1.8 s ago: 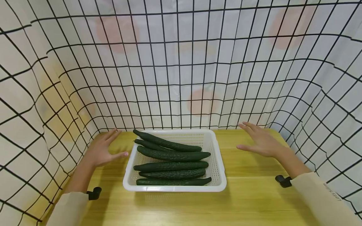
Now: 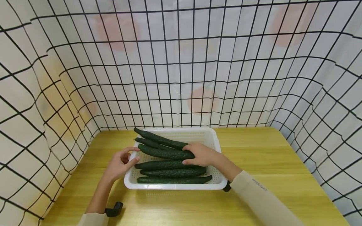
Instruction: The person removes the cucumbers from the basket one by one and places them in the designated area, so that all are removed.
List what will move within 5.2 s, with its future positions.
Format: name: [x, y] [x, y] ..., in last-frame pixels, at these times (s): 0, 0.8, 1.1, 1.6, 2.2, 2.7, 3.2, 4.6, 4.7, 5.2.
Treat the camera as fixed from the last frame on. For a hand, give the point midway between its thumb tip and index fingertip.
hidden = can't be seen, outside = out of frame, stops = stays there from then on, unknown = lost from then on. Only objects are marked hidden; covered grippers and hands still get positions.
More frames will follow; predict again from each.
dark green cucumber: [173, 154] [172, 150] [176, 143] [205, 133] [244, 135] [252, 143] [248, 141] stops
right hand: [185, 155] [184, 150] [189, 143] [217, 134] [254, 138] [259, 144] [253, 141] [242, 132] [237, 132] [210, 135]

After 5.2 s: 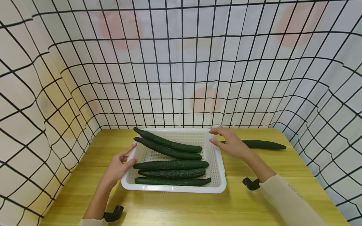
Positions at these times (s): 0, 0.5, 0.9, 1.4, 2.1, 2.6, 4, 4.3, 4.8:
dark green cucumber: [167, 143] [167, 143] [167, 143] [167, 143] [167, 142] [168, 142] [182, 133] [194, 134] [218, 133]
right hand: [212, 136] [194, 141] [187, 144] [186, 148] [186, 147] [185, 147] [202, 134] [214, 134] [238, 135]

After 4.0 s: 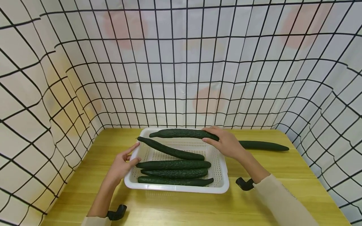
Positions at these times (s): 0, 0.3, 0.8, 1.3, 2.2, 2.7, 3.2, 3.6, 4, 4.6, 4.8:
dark green cucumber: [186, 133] [198, 134] [221, 134] [243, 135] [257, 149] stops
right hand: [205, 134] [217, 135] [241, 135] [262, 139] [273, 151] [262, 148] [262, 150] [260, 144] [244, 135] [215, 135] [207, 137]

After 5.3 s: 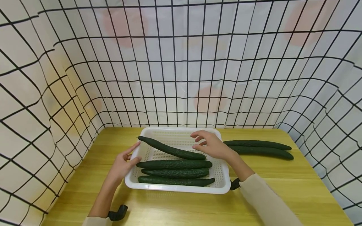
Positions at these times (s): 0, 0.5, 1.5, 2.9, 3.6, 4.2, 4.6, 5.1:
dark green cucumber: [171, 150] [171, 150] [171, 149] [190, 138] [217, 140] [245, 142] [263, 146] [261, 157]
right hand: [194, 141] [187, 148] [188, 151] [207, 139] [235, 141] [262, 143] [278, 148] [271, 157]

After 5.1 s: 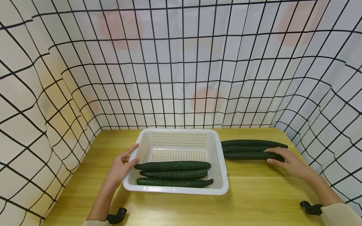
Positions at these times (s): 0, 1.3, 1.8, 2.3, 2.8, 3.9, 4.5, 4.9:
dark green cucumber: [173, 166] [173, 166] [173, 166] [173, 166] [173, 166] [172, 166] [171, 159] [171, 155]
right hand: [267, 156] [252, 145] [229, 138] [205, 142] [189, 149] [185, 165] [185, 157] [183, 154]

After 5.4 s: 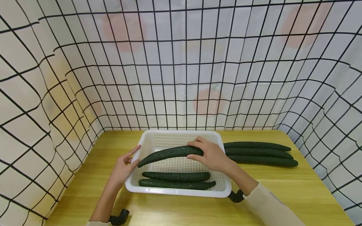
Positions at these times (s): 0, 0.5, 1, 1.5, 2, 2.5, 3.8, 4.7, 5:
dark green cucumber: [178, 151] [197, 145] [222, 147] [248, 147] [260, 152] [259, 160] [265, 169] stops
right hand: [189, 151] [209, 146] [234, 147] [261, 150] [272, 154] [273, 162] [262, 157] [224, 145] [206, 148]

